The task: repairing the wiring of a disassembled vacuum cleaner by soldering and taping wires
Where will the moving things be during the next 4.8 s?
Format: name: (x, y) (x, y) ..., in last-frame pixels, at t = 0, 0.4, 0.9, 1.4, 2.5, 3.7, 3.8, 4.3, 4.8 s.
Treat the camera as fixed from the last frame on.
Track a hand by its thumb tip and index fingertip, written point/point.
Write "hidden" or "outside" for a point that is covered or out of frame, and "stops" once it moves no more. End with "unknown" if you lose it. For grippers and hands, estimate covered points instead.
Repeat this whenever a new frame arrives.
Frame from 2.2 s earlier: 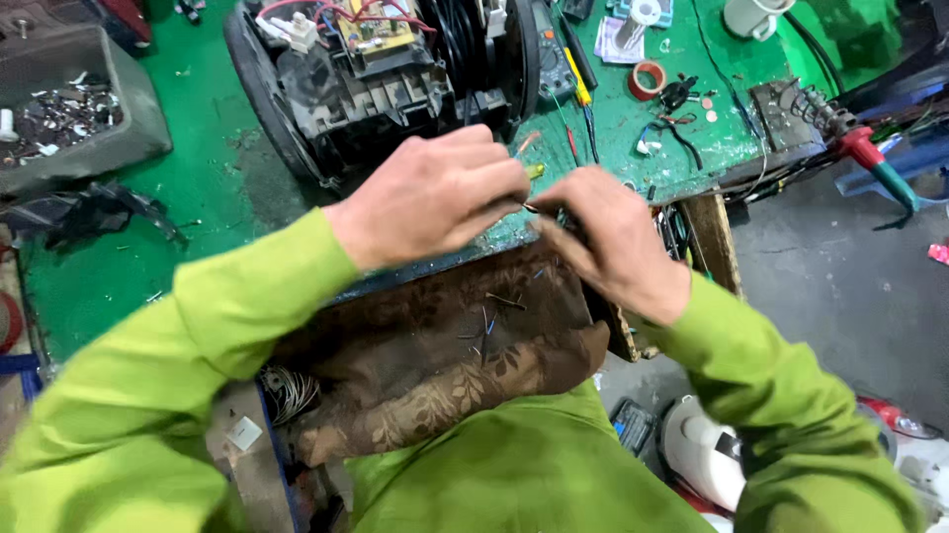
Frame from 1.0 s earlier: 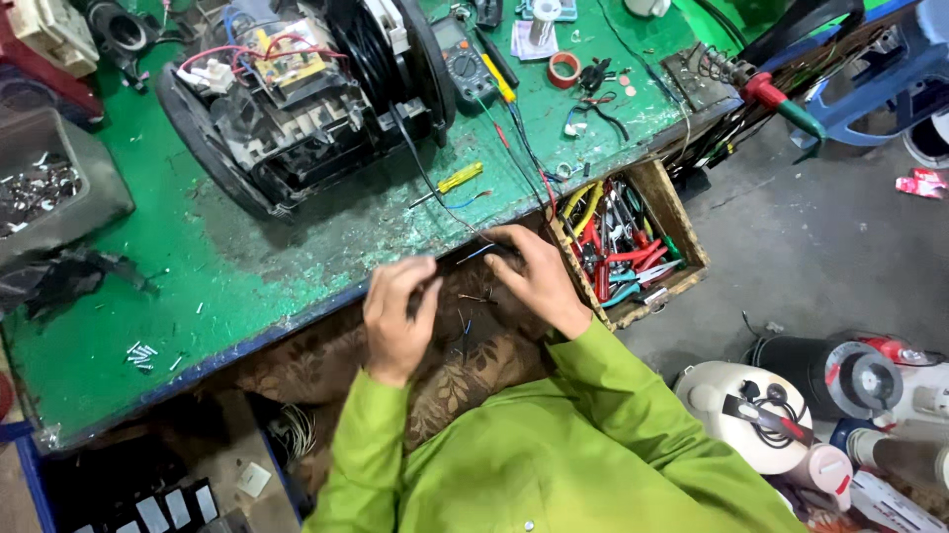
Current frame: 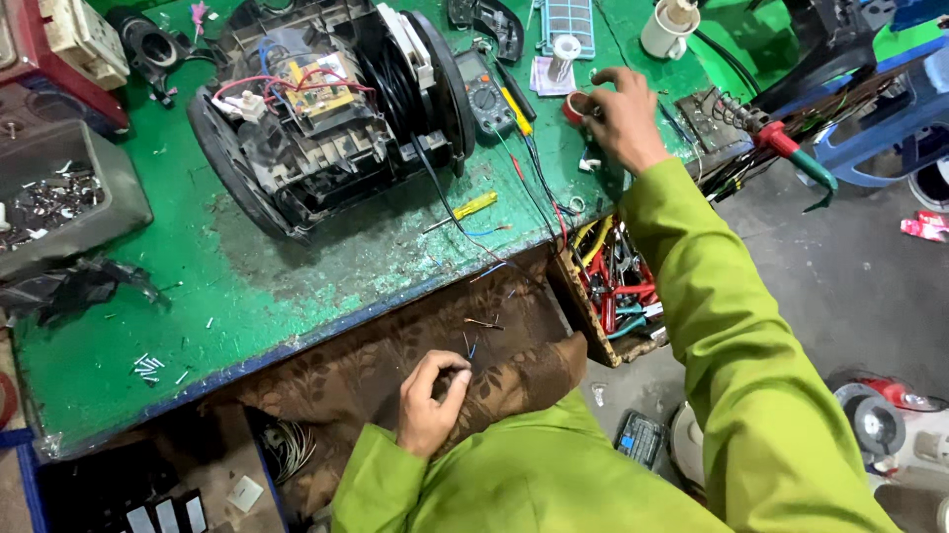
red electrical tape roll: (578, 107) (549, 247) (513, 357) (513, 371) (496, 351) (491, 357) (497, 370) (532, 379) (523, 349)
left hand: (463, 371)/(464, 369) (488, 342)/(486, 302) (499, 355)/(500, 330) (496, 354)/(495, 354) (482, 338)/(480, 341) (489, 338)/(486, 335) (491, 338)/(488, 333) (511, 325)/(508, 319) (484, 269)/(502, 207)
right hand: (580, 120)/(588, 113) (574, 229)/(552, 237) (522, 319)/(504, 340) (514, 331)/(490, 336) (485, 375)/(494, 363) (491, 372)/(486, 346) (491, 361)/(492, 354) (517, 351)/(517, 334) (529, 322)/(526, 316)

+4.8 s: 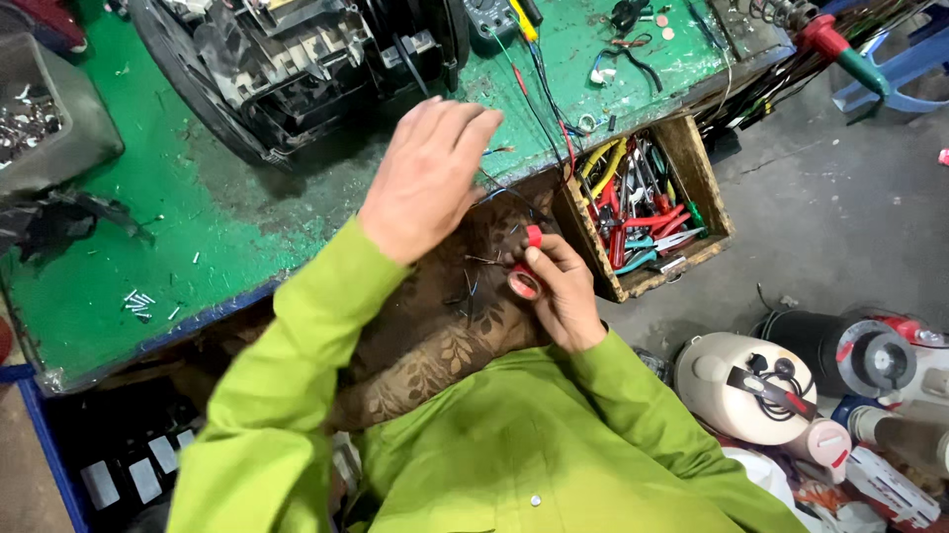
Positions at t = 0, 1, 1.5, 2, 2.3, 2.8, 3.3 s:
red electrical tape roll: (523, 281) (594, 91) stops
black power cord with spliced wires: (486, 178) (423, 92) (462, 145) (461, 153) (447, 162) (440, 167) (442, 169)
thin dark-handled flux applicator: hidden hidden hidden hidden outside (531, 129) (518, 135)
left hand: (479, 193)/(496, 116) (455, 152)/(455, 158) (452, 165)/(466, 160) (452, 163)/(461, 157) (445, 164)/(454, 157) stops
right hand: (530, 253)/(526, 246) outside unknown

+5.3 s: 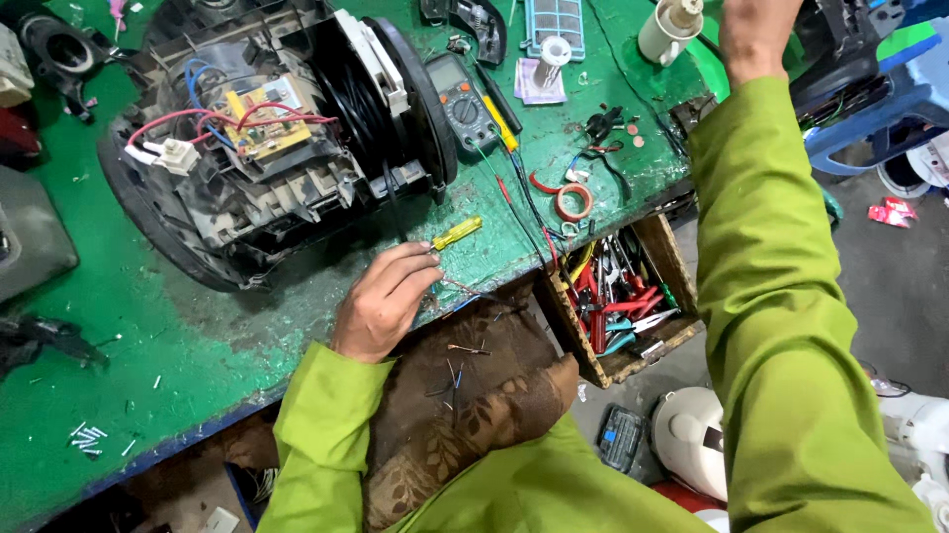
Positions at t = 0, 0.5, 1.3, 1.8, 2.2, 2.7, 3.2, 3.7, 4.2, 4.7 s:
red and green soldering iron: (772, 167) (772, 167) (772, 167) (772, 167) (772, 167) (772, 167) (772, 167) (772, 167) (861, 249) (652, 167)
black power cord with spliced wires: (448, 281) (450, 280) (435, 286) (434, 290) (436, 282) (438, 284) (436, 287) (434, 296) (438, 293) (448, 278)
white spool of solder wire: (552, 61) (552, 61) (547, 72) (548, 73) (547, 80) (542, 85) (553, 82) stops
right hand: outside (605, 8)/(646, 2) (544, 69)/(547, 46) (554, 83)/(564, 53) (560, 88)/(558, 68) (563, 102)/(546, 69) (561, 78)/(566, 62) (774, 187)/(795, 173) (844, 238)/(864, 247) (658, 165)/(674, 163)

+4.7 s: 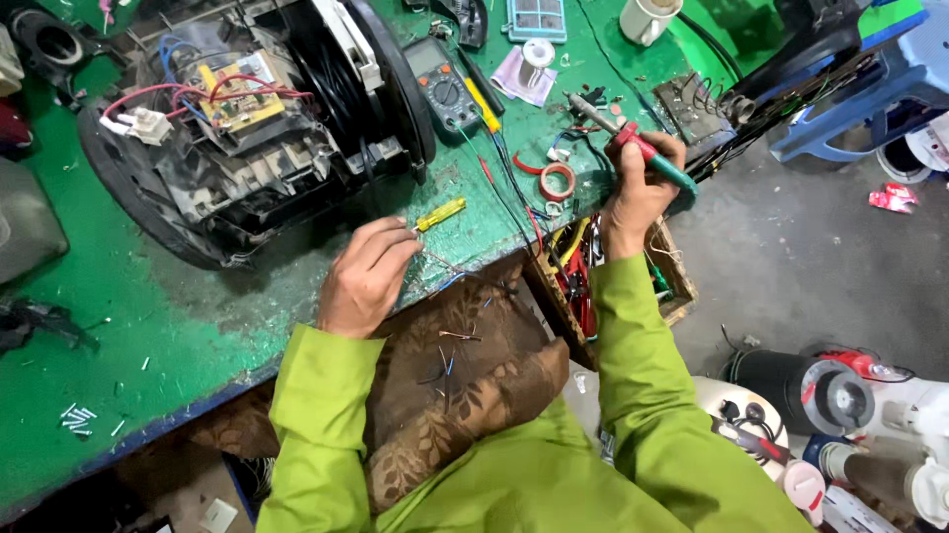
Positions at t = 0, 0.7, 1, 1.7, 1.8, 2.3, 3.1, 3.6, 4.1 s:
red and green soldering iron: (630, 141) (621, 134) (625, 134) (541, 228) (524, 236) (514, 239) (515, 242) (622, 238) (837, 170)
right hand: (637, 139)/(654, 137) (621, 135)/(641, 132) (624, 133)/(644, 129) (543, 219)/(555, 206) (530, 229)/(539, 215) (519, 234)/(527, 218) (521, 235)/(528, 221) (629, 232)/(642, 221) (837, 168)/(851, 172)

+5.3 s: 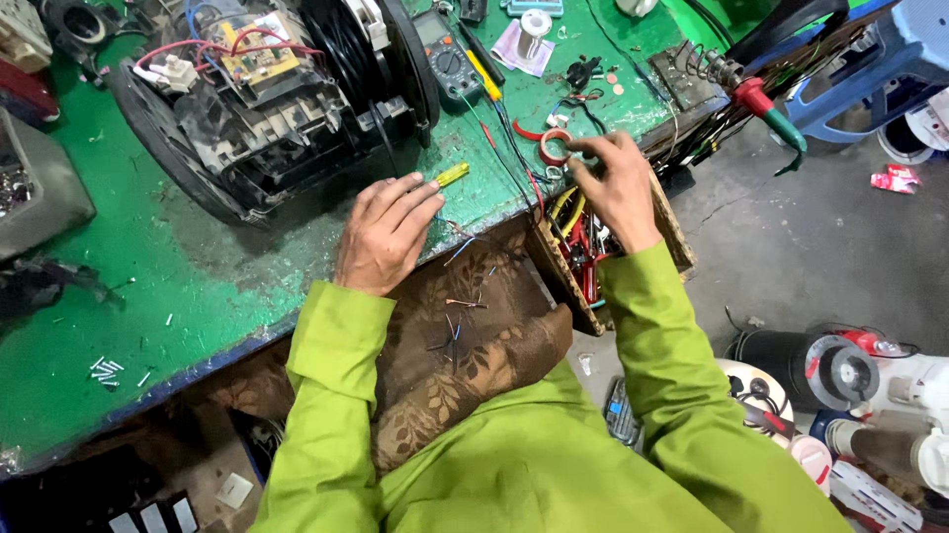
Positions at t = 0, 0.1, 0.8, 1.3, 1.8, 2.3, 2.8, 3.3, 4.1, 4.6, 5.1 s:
red electrical tape roll: (556, 147) (556, 146) (473, 323) (454, 300) (451, 293) (444, 249) (443, 252) (445, 255) (510, 213) (450, 168) (466, 232)
black power cord with spliced wires: (445, 222) (447, 223) (456, 228) (470, 214) (470, 207) (458, 200) (453, 198) (452, 202) (457, 219) (471, 218) (463, 195)
left hand: (432, 214)/(443, 196) (435, 216)/(444, 196) (438, 212)/(430, 220) (462, 209)/(455, 199) (466, 210)/(460, 194) (455, 216)/(450, 194) (450, 210)/(447, 186) (451, 209)/(447, 190) (458, 221)/(441, 212) (478, 219)/(459, 208) (470, 197)/(454, 186)
right hand: (572, 162)/(570, 150) (557, 164)/(561, 148) (490, 312)/(471, 298) (461, 290)/(457, 268) (447, 260)/(448, 243) (450, 211)/(457, 214) (448, 215)/(454, 217) (447, 220)/(455, 219) (540, 215)/(508, 213) (455, 160)/(451, 177) (504, 200)/(497, 187)

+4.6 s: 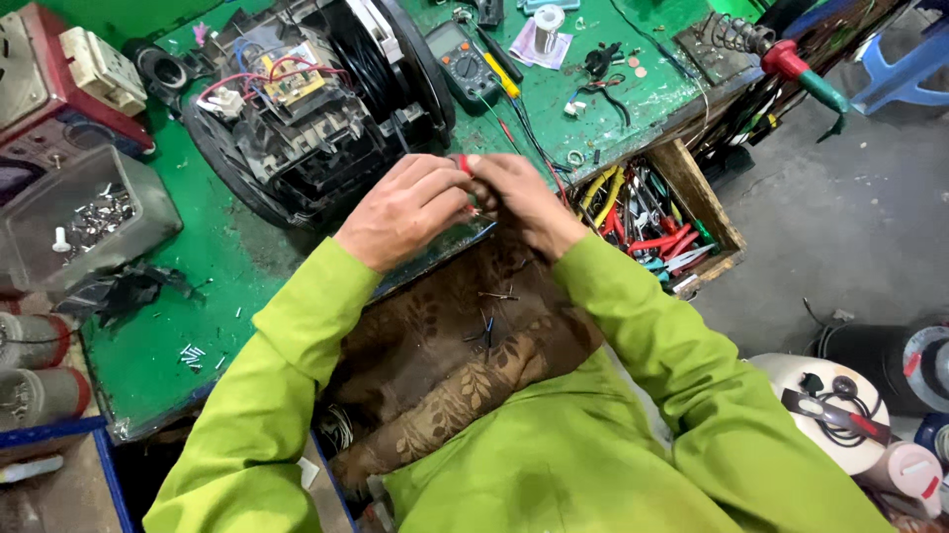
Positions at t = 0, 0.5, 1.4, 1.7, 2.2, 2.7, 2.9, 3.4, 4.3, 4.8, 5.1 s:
red electrical tape roll: (467, 166) (473, 222) (503, 220) (476, 161) (467, 240) (471, 251) (469, 252) (513, 191) (473, 242) (473, 248) (496, 230)
black power cord with spliced wires: (474, 207) (465, 186) (454, 203) (463, 212) (462, 203) (468, 204) (467, 207) (467, 220) stops
left hand: (480, 207)/(463, 199) (471, 187)/(457, 179) (459, 200)/(447, 196) (458, 213)/(452, 197) (459, 210)/(453, 198) (461, 205)/(453, 192) (461, 205)/(454, 194) (465, 221)/(460, 212) (467, 237)/(458, 230) (471, 215)/(463, 222) (472, 211)/(464, 220)
right hand: (468, 157)/(468, 174) (507, 189)/(502, 178) (499, 247)/(501, 222) (485, 145)/(471, 153) (485, 188)/(494, 193) (476, 246)/(483, 235) (472, 248)/(486, 233) (503, 181)/(491, 171) (478, 228)/(476, 209) (481, 248)/(484, 216) (490, 218)/(494, 206)

